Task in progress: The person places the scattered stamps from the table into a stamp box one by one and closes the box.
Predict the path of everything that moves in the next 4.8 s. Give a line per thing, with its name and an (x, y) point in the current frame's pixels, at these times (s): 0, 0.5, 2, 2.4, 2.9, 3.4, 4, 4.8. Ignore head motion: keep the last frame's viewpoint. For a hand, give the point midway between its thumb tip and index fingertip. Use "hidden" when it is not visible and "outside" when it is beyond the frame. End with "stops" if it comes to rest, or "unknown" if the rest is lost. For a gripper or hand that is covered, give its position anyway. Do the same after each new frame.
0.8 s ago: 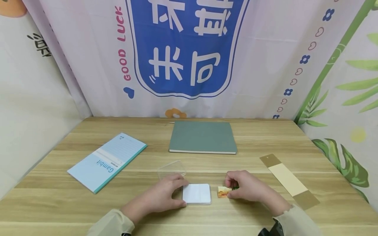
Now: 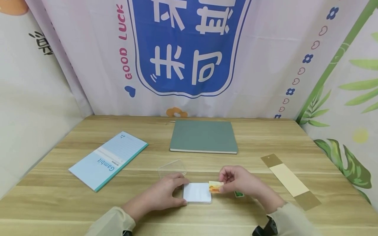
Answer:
orange and yellow stamp: (216, 187) (203, 188) (192, 191) stops
right hand: (215, 186) (202, 186) (193, 182) (209, 176) (228, 182) (233, 187) (234, 189) (231, 185)

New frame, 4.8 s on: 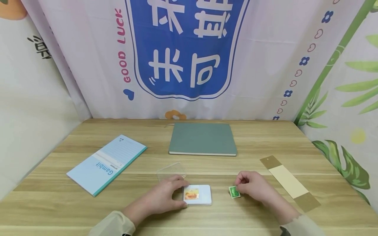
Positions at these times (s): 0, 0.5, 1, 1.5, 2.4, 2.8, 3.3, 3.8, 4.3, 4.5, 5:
green stamp: (234, 191) (219, 189) (208, 192) (205, 194) stops
clear plastic box lid: (171, 172) (171, 172) (171, 172) (171, 172) (171, 172) (171, 172) (171, 174) (172, 174) (173, 175) (174, 175) (178, 176)
left hand: (184, 194) (184, 194) (184, 194) (184, 194) (184, 194) (180, 186) (166, 172) (161, 173) (162, 176) (162, 176) (168, 177)
right hand: (230, 187) (217, 185) (207, 188) (203, 189) (204, 190) (199, 180) (185, 167) (176, 169) (175, 171) (174, 171) (181, 172)

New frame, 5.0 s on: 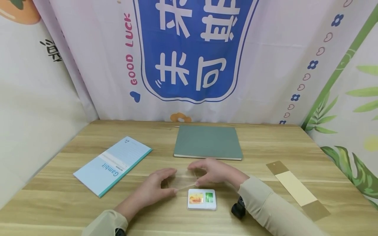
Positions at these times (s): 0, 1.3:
clear plastic box lid: (182, 179) (201, 195)
left hand: (173, 179) (190, 194)
right hand: (186, 175) (205, 196)

